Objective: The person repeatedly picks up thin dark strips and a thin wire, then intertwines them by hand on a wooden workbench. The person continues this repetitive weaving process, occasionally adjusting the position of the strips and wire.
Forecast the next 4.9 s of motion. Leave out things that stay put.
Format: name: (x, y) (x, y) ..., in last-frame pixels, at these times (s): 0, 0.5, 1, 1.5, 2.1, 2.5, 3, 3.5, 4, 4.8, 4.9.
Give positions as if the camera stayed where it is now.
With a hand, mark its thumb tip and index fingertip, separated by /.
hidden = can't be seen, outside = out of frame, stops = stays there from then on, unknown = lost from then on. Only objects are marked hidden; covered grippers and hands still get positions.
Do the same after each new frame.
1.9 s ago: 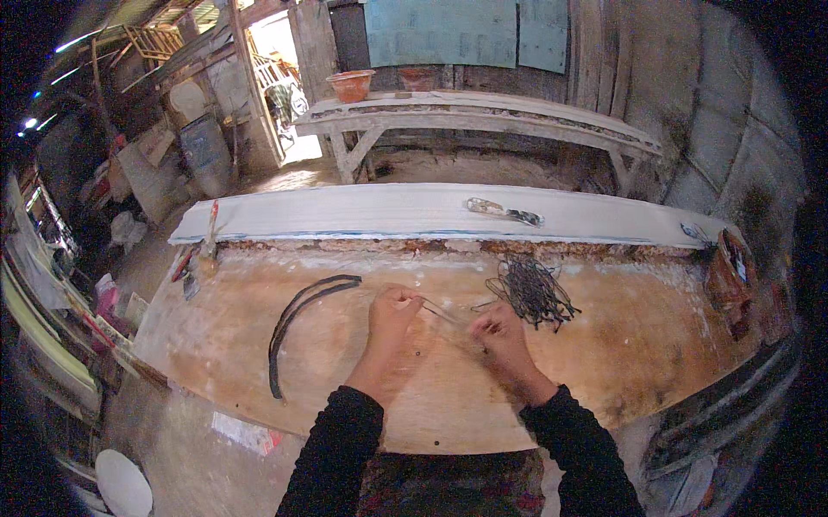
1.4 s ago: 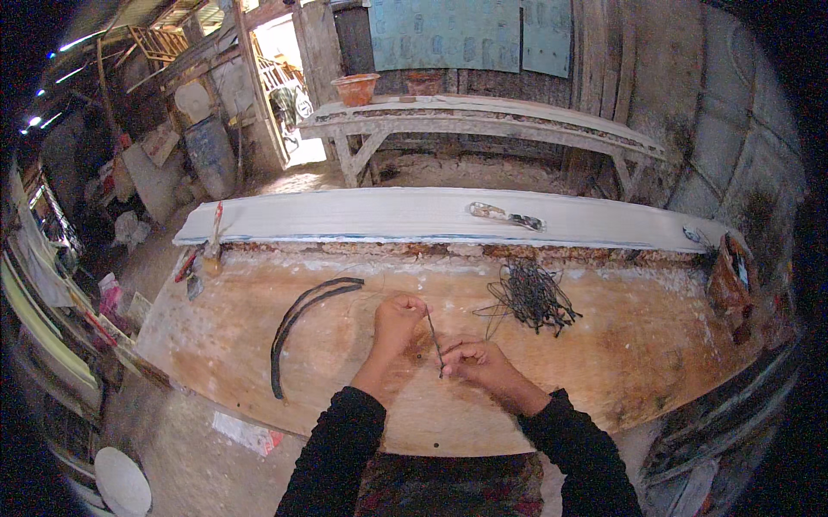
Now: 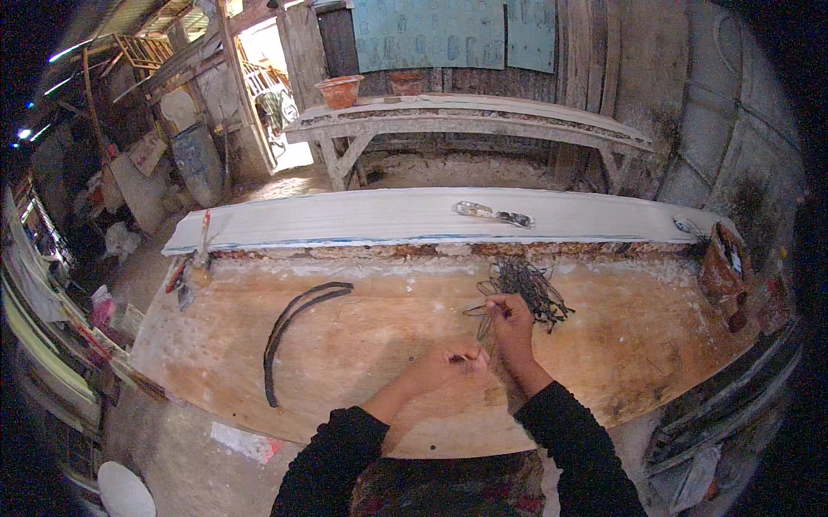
thin black string loop: (484, 328) (433, 320) (433, 343) (487, 325) (463, 316) (421, 333) (420, 337) (428, 332) (522, 299) hidden hidden
wide black plastic strip: (287, 318) (287, 318) (287, 318) (287, 318) (287, 318) (287, 318) (287, 318) (287, 318) (288, 317) (406, 310) (433, 324)
left hand: (481, 366)/(480, 365) (412, 303)/(411, 297) (425, 313)/(422, 310) (477, 354)/(478, 351) (446, 324)/(444, 322) (394, 297)/(397, 300) (397, 294)/(397, 297) (393, 292)/(397, 295) (309, 309)/(305, 298) (399, 295)/(399, 296) (426, 309)/(426, 310)
right hand: (490, 305)/(490, 302) (454, 343)/(456, 341) (444, 368)/(441, 367) (494, 307)/(496, 307) (478, 316)/(480, 316) (439, 358)/(441, 356) (436, 361)/(440, 359) (449, 346)/(452, 345) (524, 294)/(530, 296) (448, 316)/(450, 309) (446, 321)/(448, 314)

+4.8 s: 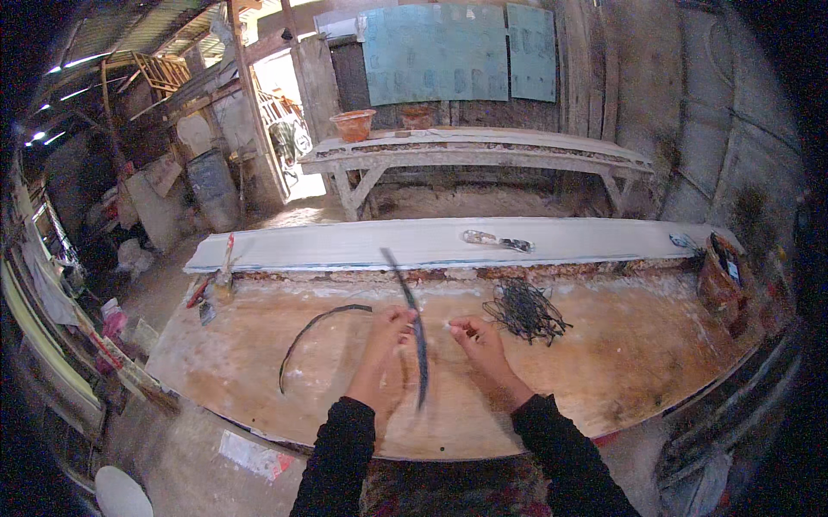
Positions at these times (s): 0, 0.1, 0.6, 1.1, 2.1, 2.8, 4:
wide black plastic strip: (418, 326) (442, 337) (448, 349) stops
left hand: (411, 315)/(411, 316) (436, 327)/(436, 328) (439, 341)/(440, 344) (442, 341)/(443, 347) (452, 348)/(453, 345) (445, 344)/(446, 346) (445, 344)/(443, 336)
right hand: (455, 332)/(457, 326) (453, 337)/(455, 331) (447, 351)/(449, 343) (454, 346)/(453, 341) (455, 341)/(457, 339) (451, 349)/(455, 340) (456, 340)/(465, 343)

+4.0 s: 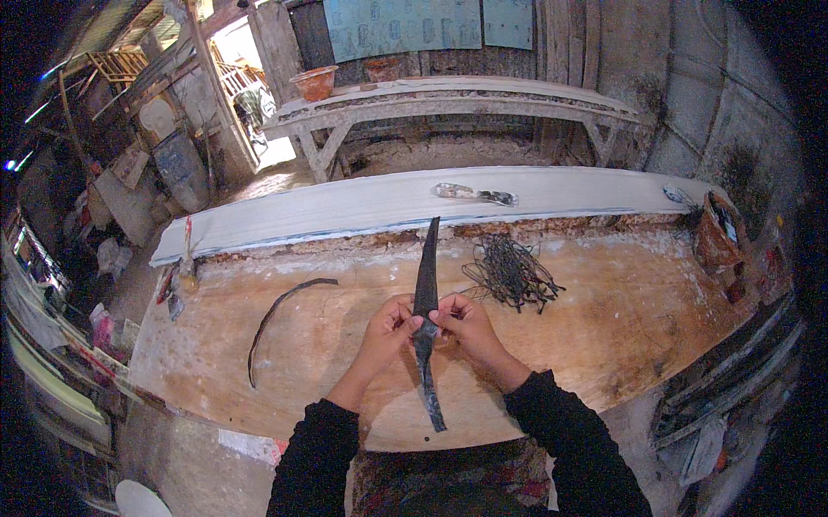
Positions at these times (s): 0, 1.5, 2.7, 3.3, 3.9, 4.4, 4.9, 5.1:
wide black plastic strip: (424, 323) (412, 296) (374, 315) (420, 325) (425, 322) (425, 327) stops
left hand: (421, 319)/(419, 309) (417, 314)/(413, 316) (368, 294)/(368, 294) (428, 320)/(428, 319) (420, 315)/(425, 322) (428, 323)/(428, 324) (427, 329)/(431, 324) (428, 330)/(433, 324)
right hand: (432, 313)/(443, 317) (417, 337)/(421, 328) (411, 388)/(418, 389) (430, 320)/(436, 324) (435, 317)/(436, 319) (437, 323)/(439, 326) (434, 328)/(442, 329) (433, 328)/(441, 331)

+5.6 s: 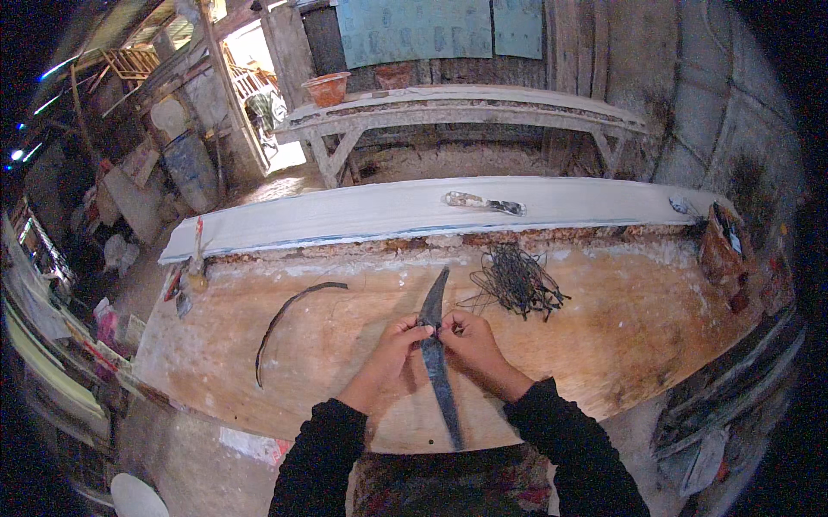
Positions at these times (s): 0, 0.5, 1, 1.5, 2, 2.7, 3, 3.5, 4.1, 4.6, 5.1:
wide black plastic strip: (431, 341) (322, 303) (240, 330) (421, 334) (418, 332) (267, 313) (294, 315) (315, 318) (425, 333) (387, 317) (403, 326)
narrow black plastic strip: hidden (445, 329) (458, 327) (450, 323) (450, 330) (465, 322) (463, 324) (453, 334) stops
left hand: (430, 328)/(437, 325) (307, 278)/(316, 271) (227, 304)/(228, 295) (426, 325)/(432, 324) (423, 325)/(425, 324) (257, 293)/(260, 292) (298, 301)/(298, 301) (319, 311)/(316, 310) (426, 324)/(436, 323) (384, 303)/(394, 296) (396, 300)/(404, 302)
right hand: (440, 332)/(443, 336) (445, 334)/(453, 330) (459, 325)/(465, 321) (454, 317)/(455, 318) (453, 322)/(452, 325) (465, 309)/(467, 314) (460, 313)/(463, 313) (450, 321)/(454, 320) (438, 321)/(433, 301) (431, 371)/(432, 374) (443, 342)/(445, 336)

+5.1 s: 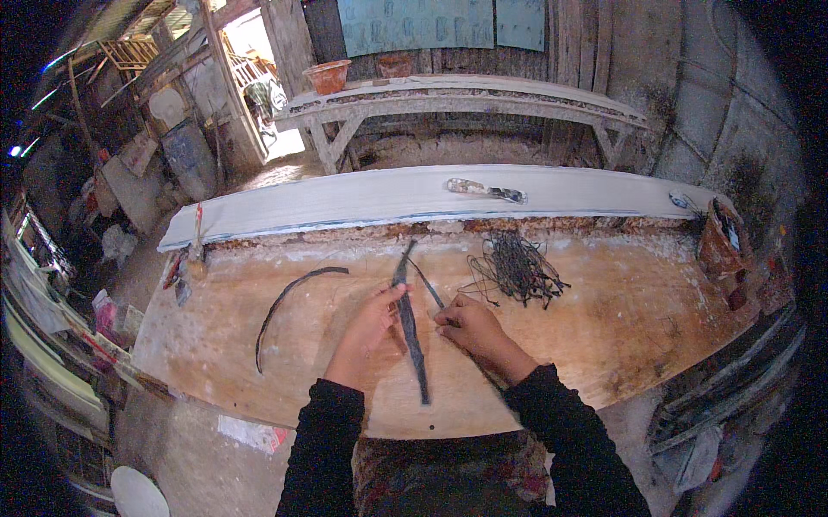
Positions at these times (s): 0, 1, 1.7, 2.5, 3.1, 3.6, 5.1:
wide black plastic strip: (405, 310) (404, 296) (427, 316) (436, 322) (438, 322) (439, 322) (347, 281)
left hand: (398, 285)/(406, 287) (393, 278)/(397, 279) (432, 301)/(433, 297) (439, 316)/(439, 311) (440, 318)/(440, 317) (442, 321)/(444, 313) (346, 270)/(351, 273)
right hand: (444, 328)/(446, 321) (670, 306)/(672, 299) (444, 307)/(441, 309) (446, 314)/(450, 315) (446, 318)/(451, 317) (448, 319)/(453, 318) (456, 313)/(456, 312)

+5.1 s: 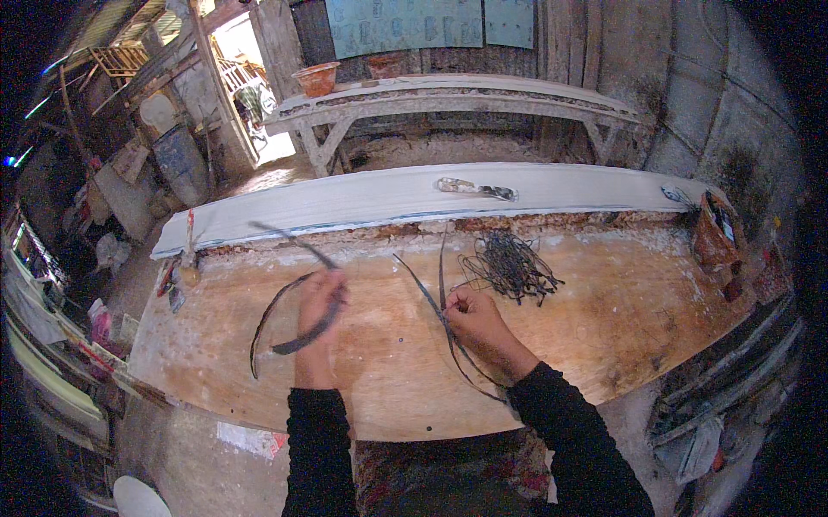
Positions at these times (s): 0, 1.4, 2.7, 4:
wide black plastic strip: (336, 284) (434, 332) (240, 325) (423, 321)
narrow black plastic strip: (445, 317) (453, 343) stops
narrow black plastic strip: hidden hidden (464, 308) (438, 330)
left hand: (335, 273)/(340, 276) (433, 323)/(434, 321) (211, 310)/(214, 311) (426, 318)/(424, 320)
right hand: (448, 313)/(448, 312) (436, 325)/(447, 329) (462, 301)/(464, 304) (449, 308)/(442, 285)

